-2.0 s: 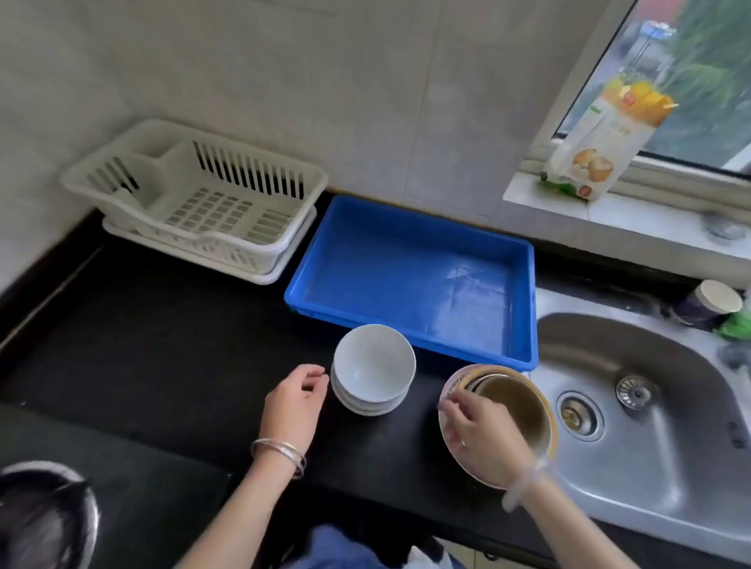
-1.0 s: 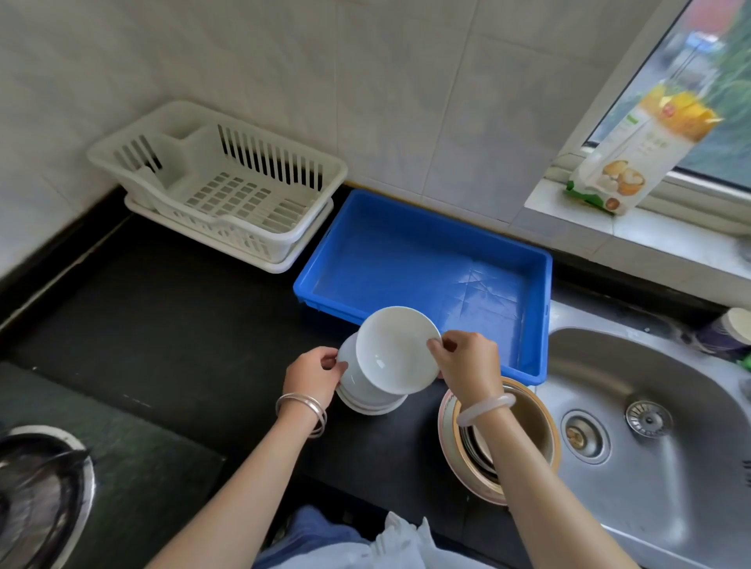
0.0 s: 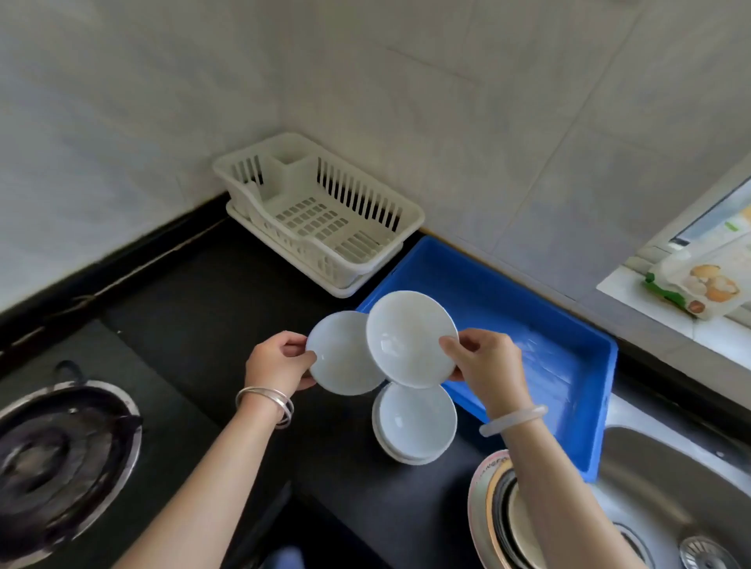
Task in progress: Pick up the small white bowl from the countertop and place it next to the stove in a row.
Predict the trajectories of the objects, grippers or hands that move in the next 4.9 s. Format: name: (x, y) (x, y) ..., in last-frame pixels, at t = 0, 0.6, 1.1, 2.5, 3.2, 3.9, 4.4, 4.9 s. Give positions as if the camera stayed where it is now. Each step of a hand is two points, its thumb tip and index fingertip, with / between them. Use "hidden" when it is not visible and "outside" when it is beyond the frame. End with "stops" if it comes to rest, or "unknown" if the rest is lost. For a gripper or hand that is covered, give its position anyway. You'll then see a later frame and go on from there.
small white bowl: (412, 338) (261, 269) (230, 256) (206, 233) stops
bluish white bowl: (345, 352) (198, 299) (164, 282) (152, 263) stops
small white bowl: (417, 419) hidden hidden hidden hidden (418, 419) (428, 411) (459, 414)
white bowl with pink pattern: hidden hidden hidden hidden hidden hidden (389, 417) (406, 416)
left hand: (314, 354)/(313, 339) (172, 315)/(165, 304) (146, 302)/(135, 295) (147, 282)/(138, 284) (173, 291)/(176, 291) (386, 399)/(388, 386) (381, 395)/(384, 385) (384, 393)/(390, 385)
right hand: (446, 340)/(449, 361) (291, 272)/(286, 274) (256, 263)/(256, 260) (226, 244)/(230, 240) (248, 242)/(243, 246) (445, 404)/(446, 399) (467, 399)/(465, 405) (499, 405)/(497, 407)

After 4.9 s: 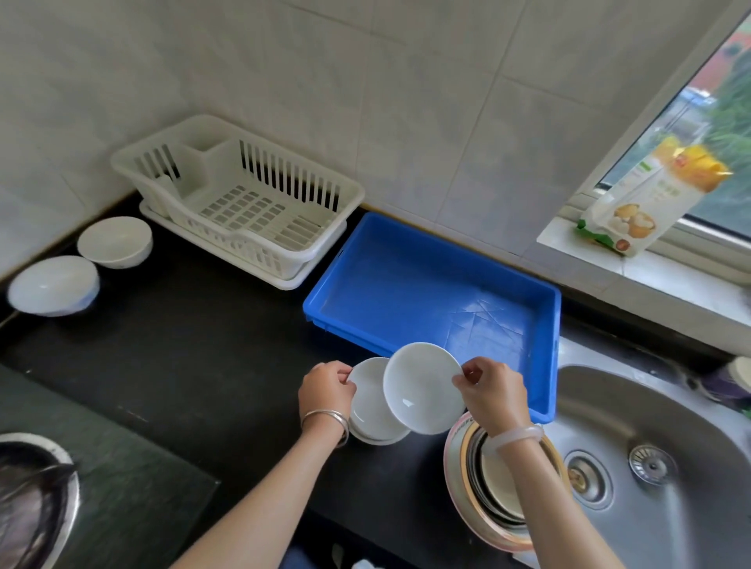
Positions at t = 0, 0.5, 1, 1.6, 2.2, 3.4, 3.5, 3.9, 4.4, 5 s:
small white bowl: (424, 387) (381, 341) (246, 314) (200, 291) (198, 292) (163, 268) stops
white bowl with pink pattern: (373, 399) (305, 353) (162, 350) (120, 335) (120, 334) (106, 318) stops
left hand: (347, 380)/(352, 371) (265, 354)/(268, 337) (125, 376)/(125, 357) (94, 363)/(85, 354) (100, 363)/(95, 361) (93, 348)/(87, 347) (95, 349)/(87, 347) (173, 357)/(177, 351) (339, 396)/(336, 381) (345, 407)/(343, 390)
right hand: (461, 371)/(459, 373) (419, 335)/(417, 340) (281, 308)/(277, 306) (235, 291)/(231, 289) (223, 301)/(231, 290) (186, 275)/(199, 272) (185, 274)/(198, 272) (249, 287)/(238, 288) (411, 388)/(414, 381) (421, 386)/(427, 404)

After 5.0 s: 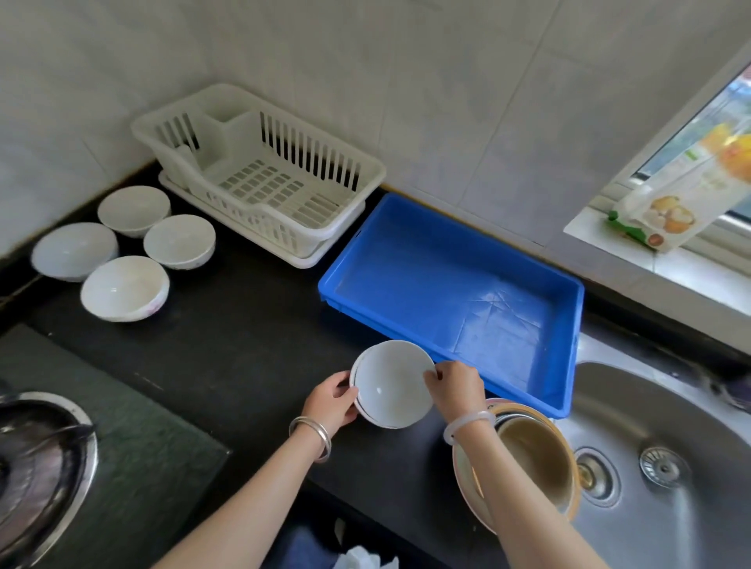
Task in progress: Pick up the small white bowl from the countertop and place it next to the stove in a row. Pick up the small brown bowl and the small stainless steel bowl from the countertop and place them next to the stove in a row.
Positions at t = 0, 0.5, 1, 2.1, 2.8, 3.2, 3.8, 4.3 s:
small white bowl: (394, 382) (411, 353) (317, 306) (255, 285) (237, 273) stops
wider white bowl: (358, 399) (370, 380) (238, 342) (183, 333) (184, 329) stops
left hand: (356, 389)/(355, 371) (342, 384)/(339, 366) (202, 369)/(196, 353) (152, 359)/(147, 355) (155, 356)/(151, 351) (159, 356)/(154, 350) (358, 375)/(361, 365) (501, 435)/(499, 417)
right hand: (434, 373)/(440, 391) (447, 353)/(448, 371) (346, 305)/(343, 315) (279, 294)/(283, 288) (263, 284)/(264, 278) (257, 278)/(266, 282) (434, 334)/(424, 334) (557, 464)/(567, 466)

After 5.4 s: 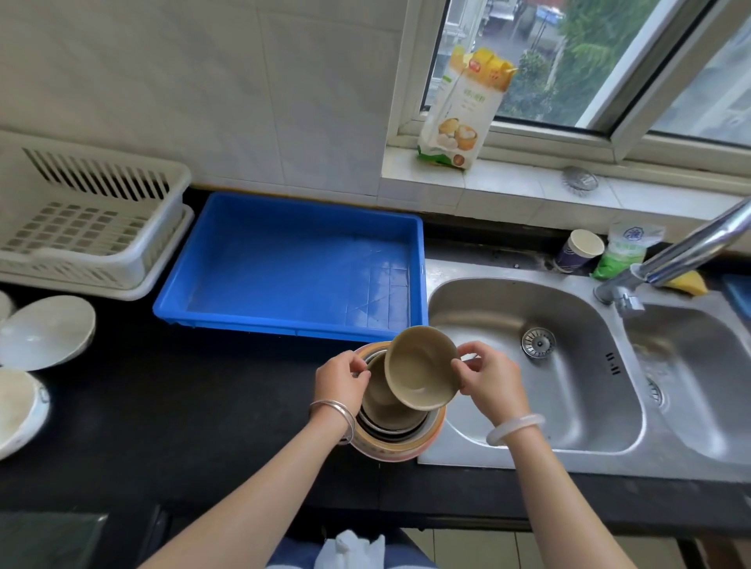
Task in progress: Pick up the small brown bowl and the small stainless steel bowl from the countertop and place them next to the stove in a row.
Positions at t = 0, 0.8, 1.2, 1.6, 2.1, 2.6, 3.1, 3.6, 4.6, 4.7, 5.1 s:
small brown bowl: (422, 367) (267, 334) (144, 352) (120, 358) stops
small brown bowl: (387, 398) (226, 370) (108, 427) (80, 432) (86, 432) (84, 433) (73, 436) stops
small stainless steel bowl: hidden (362, 395) (362, 395) (362, 395) (362, 395) (362, 395) (362, 395) (385, 392) (421, 381) (424, 381) (432, 373)
left hand: (367, 366)/(370, 368) (185, 382)/(183, 382) (62, 459)/(61, 457) (43, 469)/(36, 468) (46, 469)/(40, 465) (31, 471)/(35, 458) (100, 413)/(105, 397) (349, 377)/(349, 362) (362, 371)/(360, 354) (359, 368)/(360, 354) (358, 362)/(357, 364)
right hand: (456, 363)/(453, 362) (313, 323)/(310, 320) (195, 337)/(186, 340) (165, 343)/(164, 339) (153, 343)/(157, 336) (151, 345)/(158, 341) (273, 338)/(267, 341) (419, 389)/(429, 387) (456, 386)/(461, 389) (458, 385)/(463, 389) (464, 381)/(468, 383)

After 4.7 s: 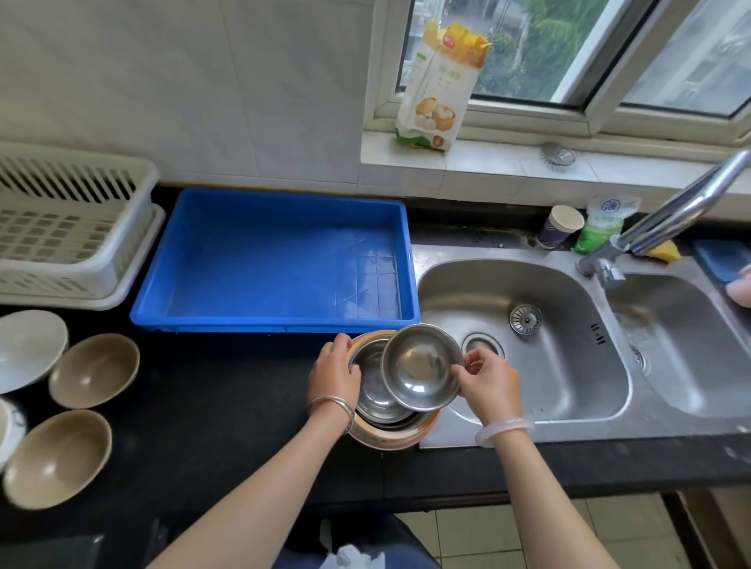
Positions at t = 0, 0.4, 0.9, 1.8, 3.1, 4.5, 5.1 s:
small stainless steel bowl: (422, 367) (430, 359) (418, 349) (207, 377) (171, 375) (177, 372) (177, 372)
small stainless steel bowl: (377, 386) (381, 382) (361, 350) (179, 455) (150, 466) stops
small stainless steel bowl: hidden hidden (376, 388) (376, 388) (376, 388) (394, 382) (422, 361)
left hand: (355, 360)/(354, 346) (353, 354)/(352, 357) (328, 338)/(328, 342) (134, 490)/(129, 480) (90, 502)/(94, 493) (353, 376)/(346, 359) (351, 374)/(346, 355)
right hand: (455, 368)/(460, 371) (461, 364)/(465, 365) (452, 352)/(448, 350) (259, 356)/(256, 360) (213, 362)/(220, 359) (426, 366)/(428, 355) (456, 354)/(451, 362)

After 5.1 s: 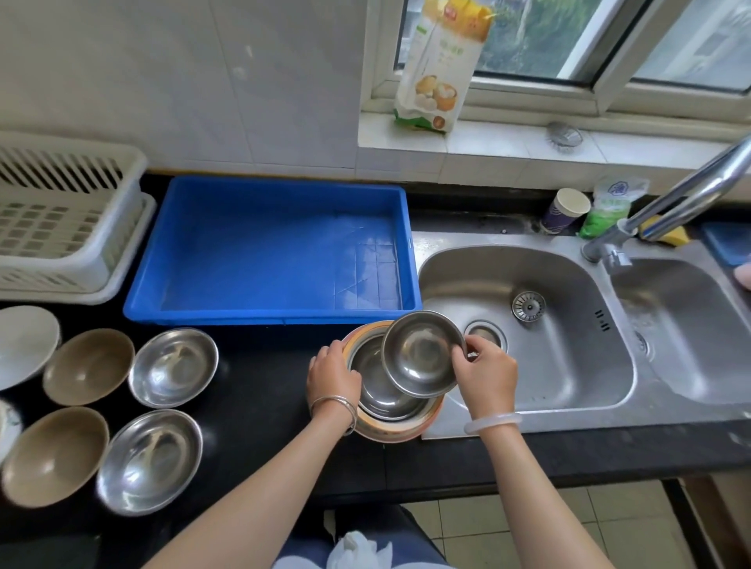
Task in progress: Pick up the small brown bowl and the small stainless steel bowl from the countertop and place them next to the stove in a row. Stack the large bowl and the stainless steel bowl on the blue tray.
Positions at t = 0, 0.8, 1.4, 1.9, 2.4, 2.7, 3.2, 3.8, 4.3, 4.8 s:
small stainless steel bowl: (424, 353) (440, 325) (322, 327) (264, 357) (260, 362) stops
wider stainless steel bowl: (385, 382) (385, 370) (260, 430) (232, 476) (235, 473) (245, 467) (240, 461) (244, 454) stops
left hand: (351, 367)/(346, 347) (349, 333)/(351, 334) (231, 400)/(234, 398) (215, 459)/(216, 457) (218, 465)/(213, 462) (231, 477)/(224, 477) (218, 477)/(214, 476) (191, 473)/(194, 458) (332, 374)/(327, 364) (340, 370)/(336, 360)
right hand: (459, 346)/(454, 353) (469, 326)/(466, 330) (350, 316)/(348, 319) (306, 346)/(305, 352) (292, 351)/(290, 357) (291, 347)/(288, 352) (290, 349)/(288, 347) (295, 340)/(298, 331) (426, 364)/(437, 346) (433, 368)/(433, 374)

